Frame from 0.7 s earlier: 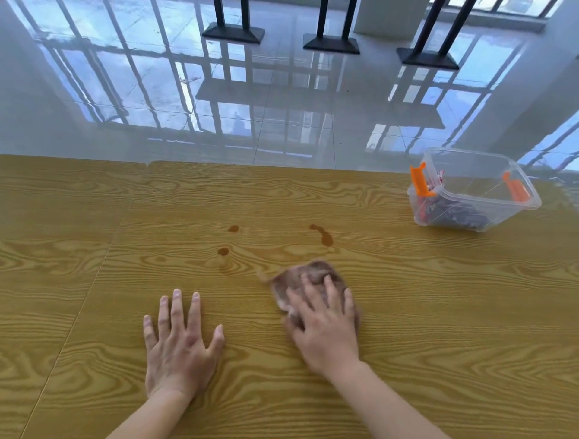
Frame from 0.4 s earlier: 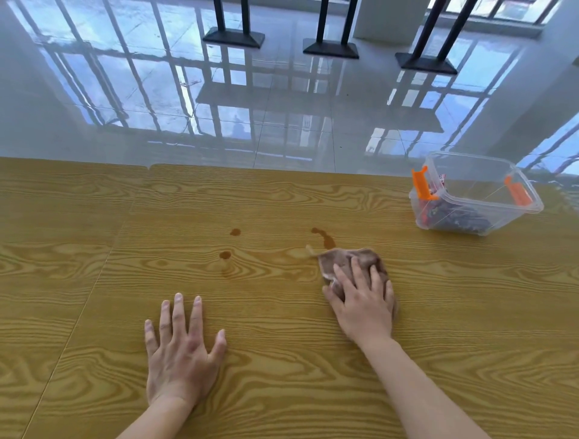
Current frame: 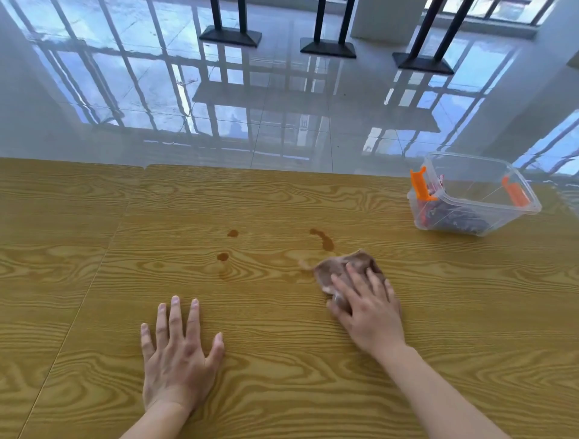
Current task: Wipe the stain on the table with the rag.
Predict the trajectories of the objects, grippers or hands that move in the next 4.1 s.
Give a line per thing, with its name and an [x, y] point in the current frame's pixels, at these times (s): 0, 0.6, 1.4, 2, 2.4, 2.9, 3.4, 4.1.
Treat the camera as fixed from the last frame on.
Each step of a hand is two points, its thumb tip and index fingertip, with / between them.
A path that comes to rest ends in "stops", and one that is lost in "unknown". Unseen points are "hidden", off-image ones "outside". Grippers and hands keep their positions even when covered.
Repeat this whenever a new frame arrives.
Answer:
brown cloth rag: [349, 278] [358, 256] [326, 283] [342, 271] [293, 297] [266, 300] [263, 285] [268, 267]
right hand: [332, 302]/[335, 276] [330, 267]/[340, 247] [313, 314]/[314, 286] [326, 294]/[330, 269] [281, 343]/[274, 309] [259, 342]/[252, 312] [256, 321]/[249, 294] [256, 295]/[253, 272]

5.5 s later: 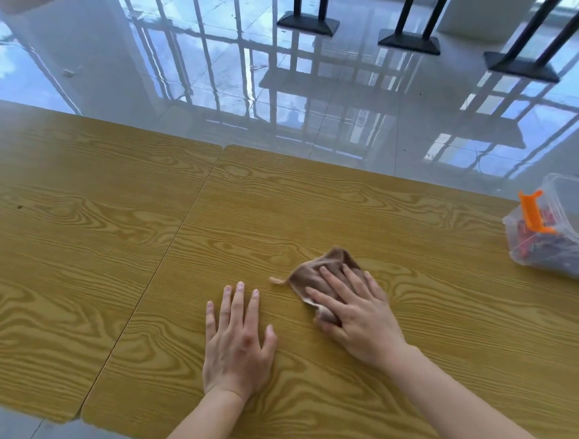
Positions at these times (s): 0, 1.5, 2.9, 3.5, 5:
brown cloth rag: [327, 281] [376, 326] [249, 313] [248, 263] [224, 204]
left hand: [269, 327]/[254, 294] [270, 327]/[254, 292] [209, 315]/[210, 284] [210, 314]/[208, 276] [233, 218]/[231, 193]
right hand: [316, 317]/[310, 287] [350, 374]/[357, 327] [232, 354]/[233, 325] [247, 296]/[235, 261] [257, 214]/[246, 209]

